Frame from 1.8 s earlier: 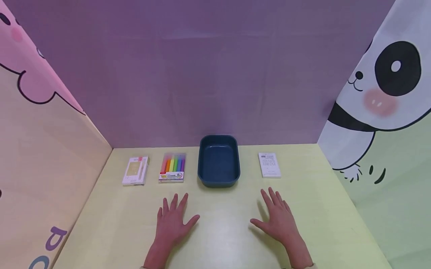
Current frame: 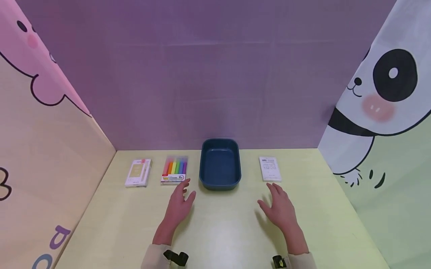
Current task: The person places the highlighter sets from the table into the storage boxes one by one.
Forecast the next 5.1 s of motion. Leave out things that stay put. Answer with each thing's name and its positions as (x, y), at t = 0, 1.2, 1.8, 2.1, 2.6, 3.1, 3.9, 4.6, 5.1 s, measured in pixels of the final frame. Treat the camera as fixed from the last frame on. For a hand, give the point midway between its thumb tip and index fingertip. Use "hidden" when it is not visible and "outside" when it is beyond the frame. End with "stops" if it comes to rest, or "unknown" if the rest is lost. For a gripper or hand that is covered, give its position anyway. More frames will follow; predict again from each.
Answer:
left hand: (188, 184) (190, 169) (192, 164) (192, 160) (195, 154) stops
right hand: (256, 191) (257, 192) (255, 195) (256, 194) (254, 192) (254, 192) (259, 186) (261, 176) (262, 169)

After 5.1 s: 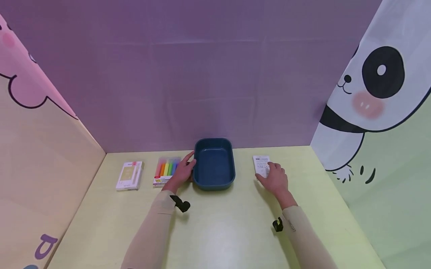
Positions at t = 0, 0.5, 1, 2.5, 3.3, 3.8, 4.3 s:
small white box with printed text: (263, 166) (263, 166) (263, 165) (262, 165) (258, 156) (253, 150) (246, 146)
right hand: (256, 168) (257, 166) (256, 166) (256, 167) (252, 158) (248, 152) (241, 149)

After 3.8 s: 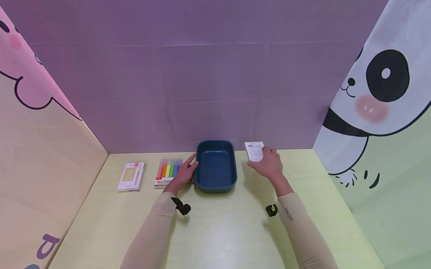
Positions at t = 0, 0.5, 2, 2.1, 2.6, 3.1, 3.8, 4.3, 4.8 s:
small white box with printed text: (255, 152) (248, 149) (222, 150) (220, 150) (216, 153) (214, 157) (216, 168) stops
right hand: (250, 155) (243, 151) (216, 152) (215, 153) (211, 155) (210, 159) (218, 155) (225, 155) (229, 157)

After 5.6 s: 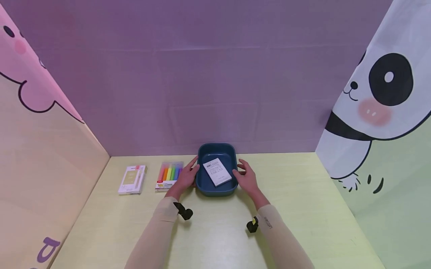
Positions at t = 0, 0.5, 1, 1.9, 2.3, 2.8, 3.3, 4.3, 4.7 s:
left hand: (193, 160) (193, 159) (193, 160) (193, 160) (186, 163) (176, 165) (166, 172) (167, 179) (167, 181)

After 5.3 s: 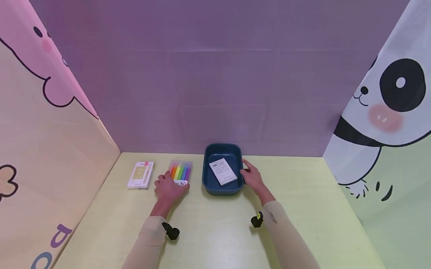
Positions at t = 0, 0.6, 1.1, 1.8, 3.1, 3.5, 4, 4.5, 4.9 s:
clear pack of rainbow highlighters: (179, 174) (182, 174) (186, 171) (198, 166) (215, 158) (219, 158) (222, 159) (220, 170) (220, 170)
left hand: (174, 178) (177, 178) (181, 175) (191, 171) (208, 163) (211, 162) (215, 163) (216, 159) (212, 162)

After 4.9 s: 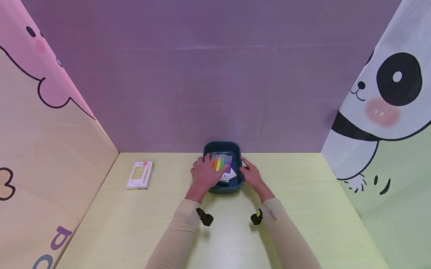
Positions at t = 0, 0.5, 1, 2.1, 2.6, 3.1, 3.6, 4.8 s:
left hand: (212, 160) (199, 159) (184, 161) (154, 168) (144, 171) (140, 174) (137, 175) (137, 177)

